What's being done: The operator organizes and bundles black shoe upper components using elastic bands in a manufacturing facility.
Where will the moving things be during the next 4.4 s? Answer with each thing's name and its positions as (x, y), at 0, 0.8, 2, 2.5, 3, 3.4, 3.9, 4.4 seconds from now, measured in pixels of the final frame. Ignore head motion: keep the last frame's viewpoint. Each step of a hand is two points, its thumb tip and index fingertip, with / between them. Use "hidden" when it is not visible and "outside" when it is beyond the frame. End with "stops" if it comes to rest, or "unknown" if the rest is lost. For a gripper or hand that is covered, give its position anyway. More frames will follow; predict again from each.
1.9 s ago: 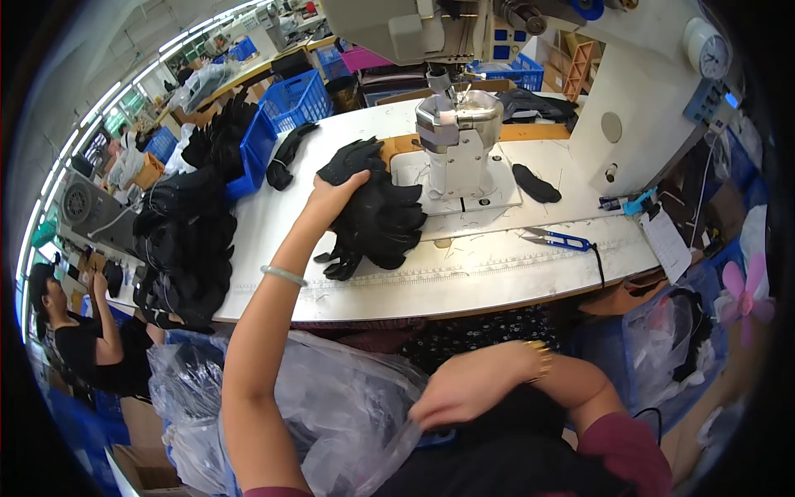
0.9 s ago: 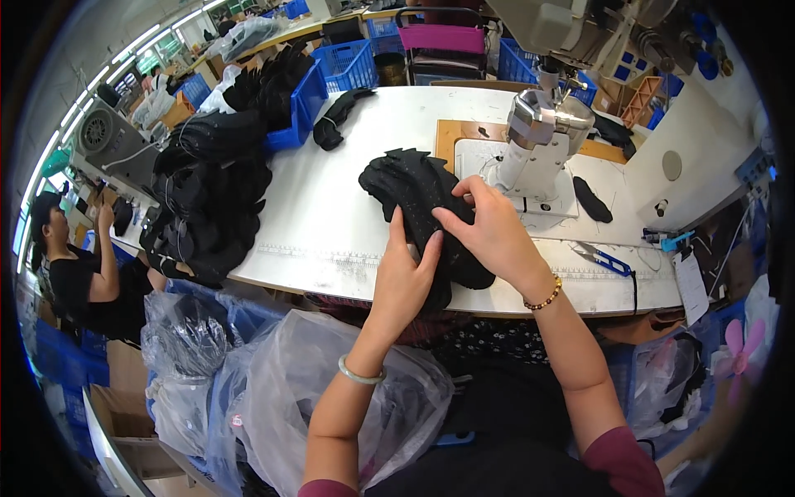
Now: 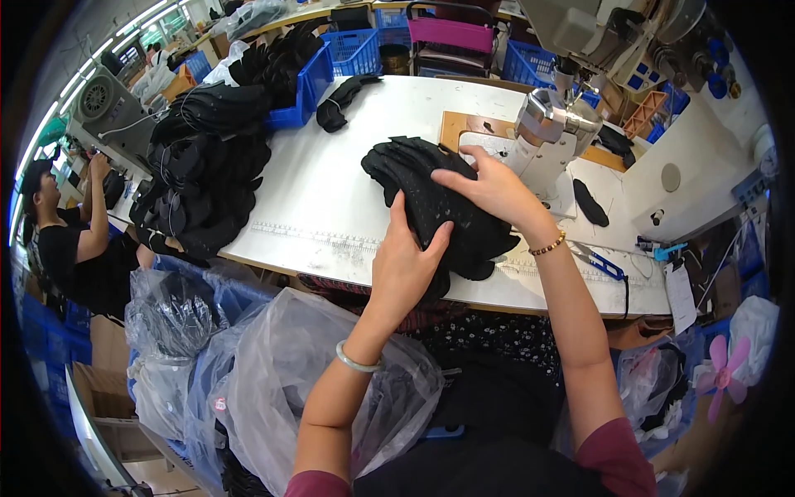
stack of black shoe upper pieces: (435, 211) (414, 211) (405, 204) (402, 199) (392, 201) (391, 202) (394, 204) (384, 200)
batch of black shoe upper pieces: hidden (464, 184) (455, 200) (484, 167) (451, 201) (455, 185) (455, 199) (450, 201)
left hand: (449, 227)/(399, 195) (416, 216)/(375, 186) (419, 216)/(406, 208) (418, 218)/(405, 207) (433, 232)/(418, 206) (426, 231)/(411, 211) (433, 238)/(410, 202) (435, 236)/(418, 202)
right hand: (448, 171)/(467, 152) (459, 167)/(454, 163) (425, 178)/(432, 180) (466, 146)/(466, 160) (392, 184)/(431, 160) (431, 155)/(435, 159) (410, 174)/(422, 175) (408, 180)/(423, 164)

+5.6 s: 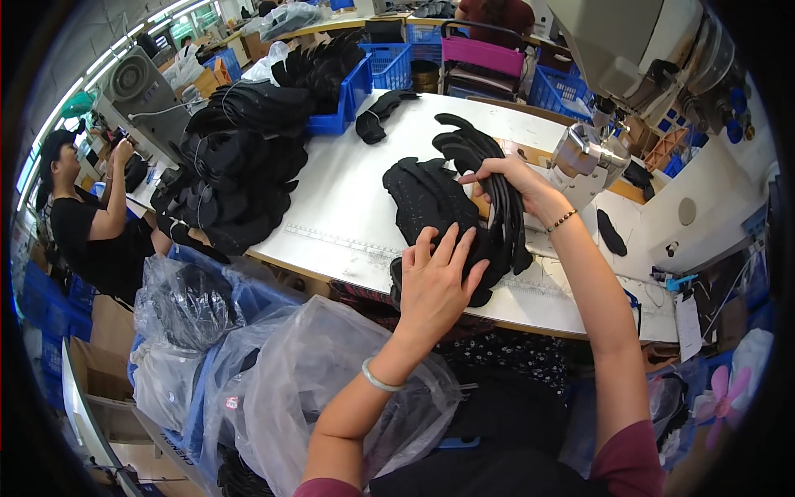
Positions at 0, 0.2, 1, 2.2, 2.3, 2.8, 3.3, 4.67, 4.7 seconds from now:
stack of black shoe upper pieces: (432, 214) (432, 211) (425, 204) (372, 205) stops
batch of black shoe upper pieces: (499, 196) (502, 197) (504, 204) (454, 251) (457, 251) (461, 255) (460, 245) (517, 249) (517, 249)
left hand: (480, 263)/(469, 232) (474, 258)/(466, 232) (436, 241)/(441, 217) (468, 252)/(482, 253) (467, 253)/(478, 250) (467, 271)/(473, 259) (475, 277)/(470, 258) (404, 224)/(409, 218) (363, 209)/(367, 203)
right hand: (479, 171)/(471, 174) (482, 175)/(473, 177) (482, 173)/(479, 176) (461, 225)/(467, 223) (469, 236)/(468, 222) (484, 258)/(461, 228) (472, 254)/(467, 218) (556, 296)/(575, 233) (539, 285)/(555, 223)

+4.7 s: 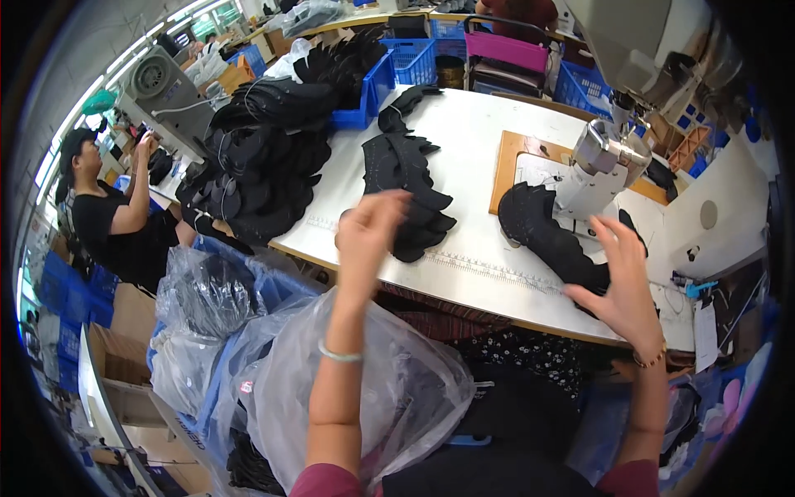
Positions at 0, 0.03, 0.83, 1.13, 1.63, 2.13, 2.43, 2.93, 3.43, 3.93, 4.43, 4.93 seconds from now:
stack of black shoe upper pieces: (407, 193) (407, 193) (403, 191) (394, 193) (353, 210) (377, 245) (370, 250) (376, 252) (378, 250) (377, 250) (371, 251) (366, 231)
batch of black shoe upper pieces: hidden hidden (424, 154) (460, 121) (395, 151) (369, 202) (370, 205) (372, 214) (379, 216) (391, 221) (396, 222) (409, 188)
left hand: (416, 221)/(422, 215) (376, 206)/(380, 200) (410, 177)/(390, 180) (391, 184)/(377, 180) (333, 197)/(341, 199) (362, 225)/(336, 200) (344, 221)/(340, 194) (353, 220)/(356, 205) (358, 230)/(343, 208) (365, 228)/(344, 206) (363, 229)/(345, 210) (357, 227)/(338, 211)
right hand: (571, 296)/(590, 230) (553, 285)/(570, 220) (427, 165)/(435, 148) (463, 121)/(465, 123) (390, 138)/(389, 115) (346, 206)/(377, 189) (346, 209)/(371, 199) (354, 208)/(367, 209) (349, 202)/(359, 206) (350, 215)/(375, 191) (359, 205)/(375, 196) (383, 175)/(389, 184)

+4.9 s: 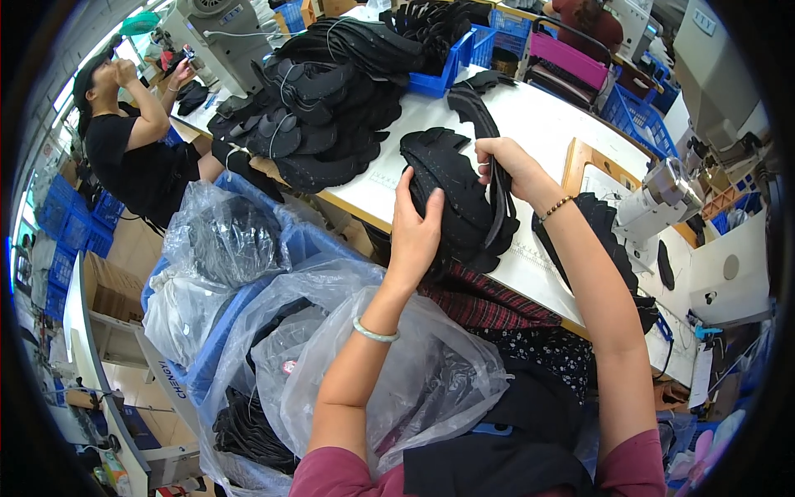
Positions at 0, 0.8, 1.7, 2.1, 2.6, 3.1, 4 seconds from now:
stack of black shoe upper pieces: (452, 199) (461, 222) (452, 212) (451, 203) (458, 213) (454, 204) (450, 210)
batch of black shoe upper pieces: (494, 168) (473, 190) (478, 192) (492, 180) (486, 195) (505, 182) (490, 195)
right hand: (472, 148)/(475, 158) (431, 176)/(439, 179) (449, 177)/(470, 175) (466, 156)/(467, 169) (457, 180)/(481, 175) (481, 169)/(487, 177) (460, 184)/(476, 180)

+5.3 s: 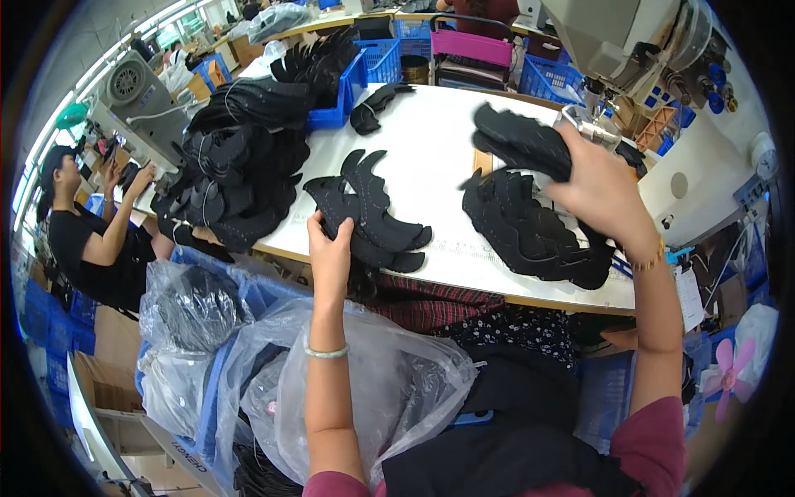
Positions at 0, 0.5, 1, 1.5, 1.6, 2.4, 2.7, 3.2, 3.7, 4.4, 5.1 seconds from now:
stack of black shoe upper pieces: (370, 224) (367, 223) (368, 228) (376, 243) (374, 240) (370, 235) (376, 238) (383, 238) (390, 237) (387, 220) (458, 214)
batch of black shoe upper pieces: (547, 155) (547, 220) stops
left hand: (346, 220)/(328, 211) (337, 217)/(331, 214) (345, 223)/(334, 213) (341, 215)/(344, 203) (341, 218)/(347, 204) (358, 229)/(322, 205) (360, 224)/(351, 203) (363, 225)/(353, 198) (361, 221)/(354, 197) (351, 218)/(363, 198) (318, 220)/(326, 214)
right hand: (546, 184)/(552, 143) (422, 209)/(436, 184) (390, 170)/(389, 175) (333, 205)/(360, 210) (344, 200)/(361, 209) (373, 203)/(377, 209) (351, 226)/(366, 222) (354, 215)/(374, 211) (367, 210)/(383, 205) (366, 234)/(366, 193) (433, 184)/(432, 178)

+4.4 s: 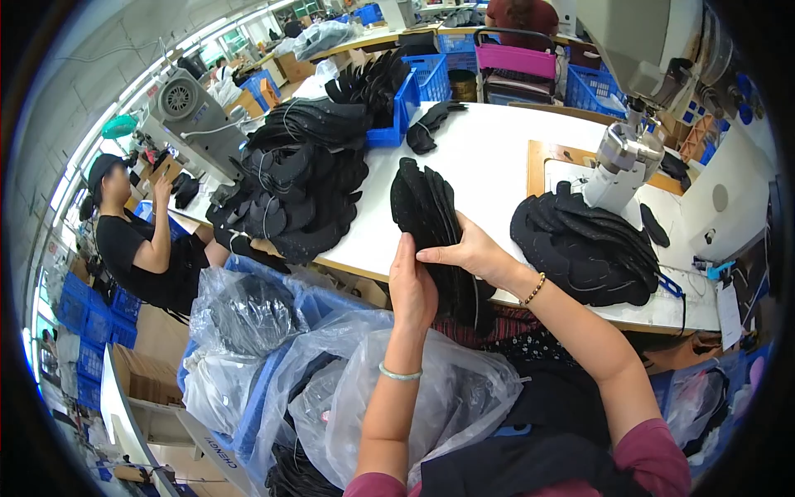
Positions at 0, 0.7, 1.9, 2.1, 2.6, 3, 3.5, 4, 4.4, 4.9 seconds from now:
stack of black shoe upper pieces: (441, 239) (507, 233) (587, 216) stops
small banded bundle of black pieces: (427, 125) (427, 125) (424, 126) (423, 135) (444, 202) (434, 215) (448, 202) (439, 172) stops
single curved black shoe piece: hidden hidden hidden hidden hidden hidden (507, 131) (649, 316) (611, 208) (612, 201)
left hand: (407, 236)/(418, 217) (375, 238)/(383, 232) (417, 125)/(406, 119) (426, 142)/(409, 142) (434, 208)/(427, 189) (429, 227)/(416, 215) (444, 227)/(424, 195) (427, 182)/(417, 162) (426, 175)/(417, 168) (427, 177)/(418, 170)
right hand: (421, 252)/(421, 212) (484, 205)/(483, 198) (606, 246)/(603, 199) (597, 243)/(595, 205) (466, 184)/(457, 178) (455, 190)/(449, 185) (510, 123)/(494, 116) (666, 318)/(661, 286) (628, 218)/(633, 208) (640, 226)/(639, 205)

